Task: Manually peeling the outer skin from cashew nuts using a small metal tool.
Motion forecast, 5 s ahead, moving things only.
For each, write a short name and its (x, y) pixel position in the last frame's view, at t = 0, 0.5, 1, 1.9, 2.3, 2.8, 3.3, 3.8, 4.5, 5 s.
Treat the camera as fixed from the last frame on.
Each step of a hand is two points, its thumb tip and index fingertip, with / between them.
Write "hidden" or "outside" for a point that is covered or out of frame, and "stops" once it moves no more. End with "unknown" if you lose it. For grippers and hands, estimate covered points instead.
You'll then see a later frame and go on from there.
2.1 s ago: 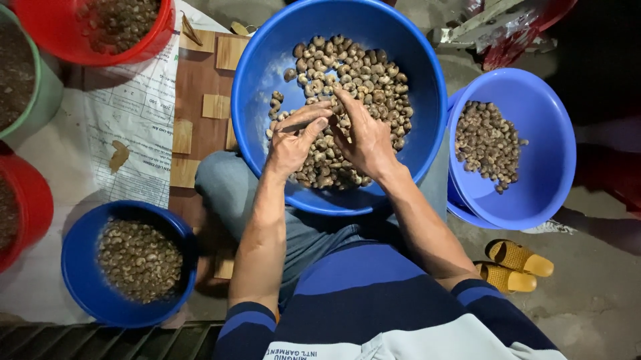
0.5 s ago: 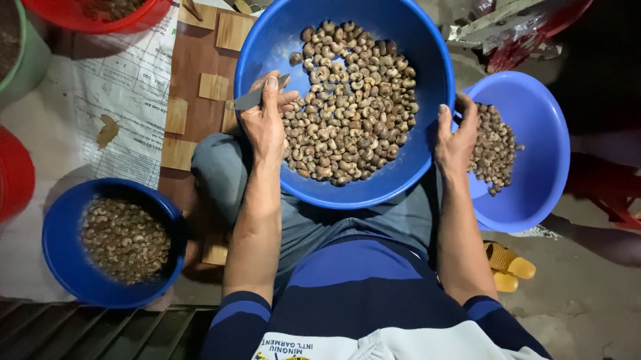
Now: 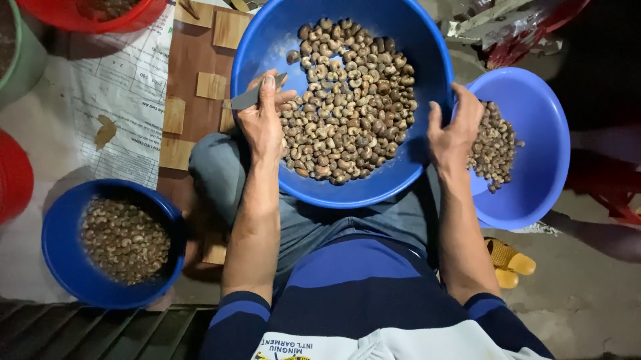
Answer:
small metal peeling knife: (255, 94) (250, 95) (246, 92) (292, 105) (293, 107) (293, 109) (294, 108) (295, 109) (295, 107) (291, 104)
left hand: (268, 80)/(273, 73) (261, 82)/(266, 73) (257, 79)/(264, 69) (316, 94)/(325, 85) (320, 97)/(329, 89) (318, 96)/(329, 87) (321, 98)/(329, 89) (323, 100)/(331, 92) (324, 101)/(334, 93) (311, 94)/(321, 85)
right hand: (434, 104)/(451, 86) (323, 99)/(324, 86) (311, 66)/(310, 67) (334, 99)/(332, 81) (334, 104)/(338, 84) (338, 103)/(349, 84) (334, 105)/(346, 88) (332, 107)/(340, 94) (338, 103)/(331, 102) (344, 103)/(337, 101)

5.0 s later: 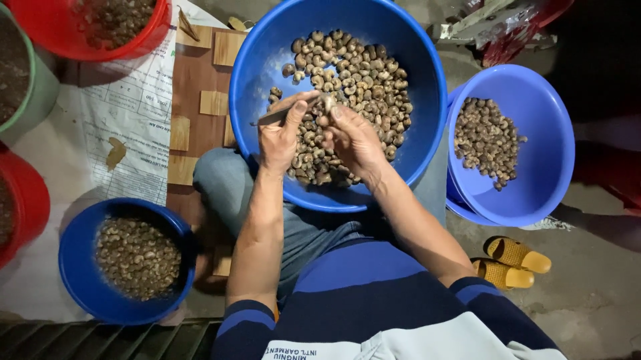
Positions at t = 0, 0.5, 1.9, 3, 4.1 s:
small metal peeling knife: (284, 113) (259, 105) (260, 105) (296, 116) (304, 121)
cashew nut: (329, 103) (494, 114) hidden hidden hidden
left hand: (302, 102)/(312, 93) (271, 93)/(278, 87) (276, 91)/(284, 85) (318, 107)/(326, 100) (324, 112)/(335, 106)
right hand: (336, 109)/(330, 107) (489, 117)/(494, 119) (331, 76)/(322, 70) (329, 117)/(326, 95) (333, 122)/(338, 97)

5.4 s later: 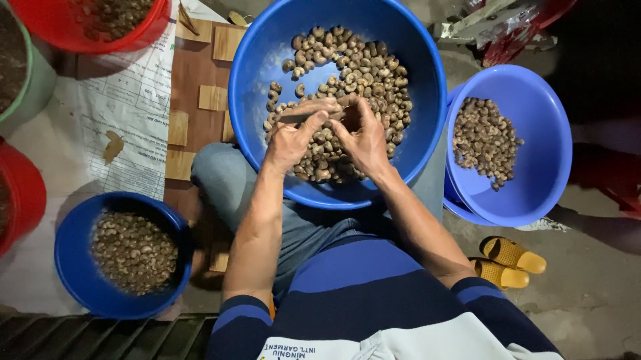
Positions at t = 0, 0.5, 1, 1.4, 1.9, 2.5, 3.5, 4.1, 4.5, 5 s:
small metal peeling knife: (302, 118) (303, 118) (300, 116) (299, 116) (273, 105) (264, 102) (249, 98) (291, 109) stops
cashew nut: (337, 111) (336, 112) (335, 107) (341, 101) (393, 96) hidden hidden hidden hidden hidden
left hand: (327, 111)/(335, 105) (324, 110)/(332, 105) (321, 108)/(330, 100) (321, 109)/(331, 101) (291, 93)/(300, 87) (277, 89)/(282, 81) (257, 85)/(270, 77) (309, 96)/(318, 89) (312, 100)/(322, 93) (315, 101)/(323, 95)
right hand: (327, 123)/(338, 102) (330, 122)/(339, 103) (339, 113)/(334, 109) (341, 111)/(334, 106) (385, 101)/(387, 98) (462, 141)/(467, 138) (291, 86)/(282, 66) (333, 99)/(328, 86) (327, 110)/(329, 89) (328, 110)/(330, 95)

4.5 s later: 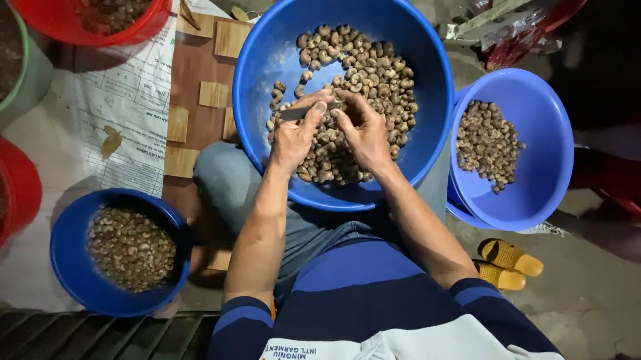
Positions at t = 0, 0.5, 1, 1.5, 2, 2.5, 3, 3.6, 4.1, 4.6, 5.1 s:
small metal peeling knife: (302, 112) (300, 113) (303, 115) (303, 112) (276, 105) (259, 99) (257, 98) (250, 98) (253, 99) (267, 98) (295, 108)
cashew nut: (335, 105) (335, 106) (338, 107) (340, 100) (415, 85) hidden hidden hidden hidden hidden hidden
cashew nut: hidden hidden hidden hidden hidden hidden hidden hidden hidden (314, 87) (326, 96)
left hand: (322, 102)/(332, 95) (324, 103)/(333, 97) (325, 106)/(336, 100) (322, 103)/(332, 96) (295, 92)/(305, 85) (271, 88)/(278, 77) (269, 88)/(274, 76) (260, 86)/(268, 73) (265, 88)/(272, 77) (279, 88)/(285, 77) (311, 97)/(316, 86)
right hand: (336, 112)/(338, 91) (337, 112)/(339, 97) (338, 114)/(340, 99) (346, 106)/(340, 105) (411, 94)/(417, 85) (466, 145)/(470, 138) (340, 78)/(341, 52) (319, 96)/(320, 76) (324, 81)/(324, 73) (316, 83)/(314, 83) (333, 100)/(334, 96)

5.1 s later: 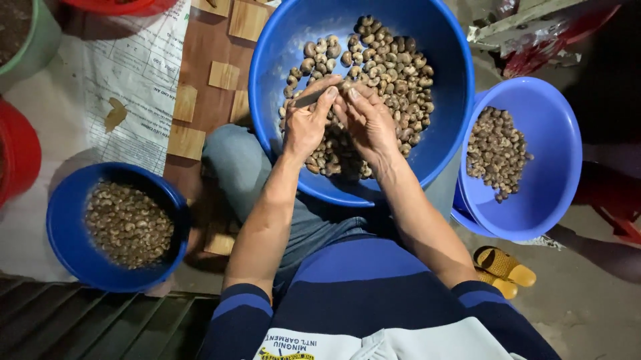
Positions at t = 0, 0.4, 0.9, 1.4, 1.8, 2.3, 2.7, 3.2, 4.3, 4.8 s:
small metal peeling knife: (314, 97) (315, 96) (318, 100) (319, 100) (314, 97) (314, 101) (314, 103) (326, 107) (281, 86) (274, 85)
cashew nut: (347, 88) (349, 92) (353, 94) (355, 94) (352, 92) (355, 92) (355, 93) (365, 97) hidden hidden
left hand: (333, 87)/(339, 77) (338, 88)/(345, 77) (343, 94)/(352, 84) (344, 96)/(352, 86) (340, 92)/(349, 84) (343, 95)/(353, 84) (341, 96)/(351, 86) (353, 104)/(363, 96) (296, 77)/(300, 66) (288, 75)/(295, 65)
right hand: (353, 93)/(354, 88) (358, 99)/(355, 94) (360, 98)/(355, 89) (357, 103)/(360, 88) (357, 103)/(353, 89) (364, 98)/(356, 86) (362, 101)/(355, 86) (366, 107)/(384, 73) (449, 107)/(453, 95) (316, 89)/(305, 72)

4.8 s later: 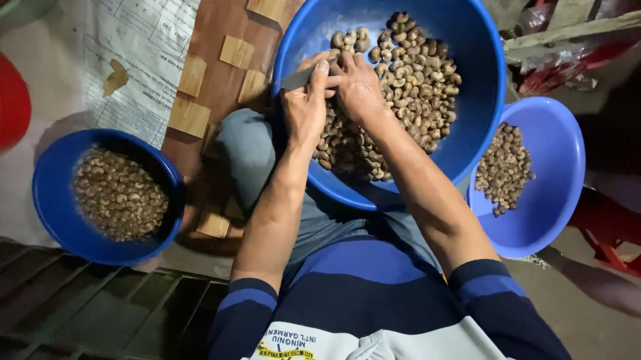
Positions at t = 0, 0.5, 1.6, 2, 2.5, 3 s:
small metal peeling knife: (304, 75) (311, 77) (348, 97) stops
cashew nut: hidden (351, 82) (384, 92) (389, 87) (388, 92) (388, 93)
left hand: (322, 66)/(329, 55) (330, 69)/(338, 59) (378, 93)/(387, 82) (381, 93)/(389, 82) (377, 92)/(389, 81) (380, 95)/(390, 87)
right hand: (339, 82)/(331, 62) (353, 86)/(355, 77) (386, 98)/(385, 90) (390, 98)/(390, 83) (385, 100)/(391, 81) (384, 102)/(392, 82)

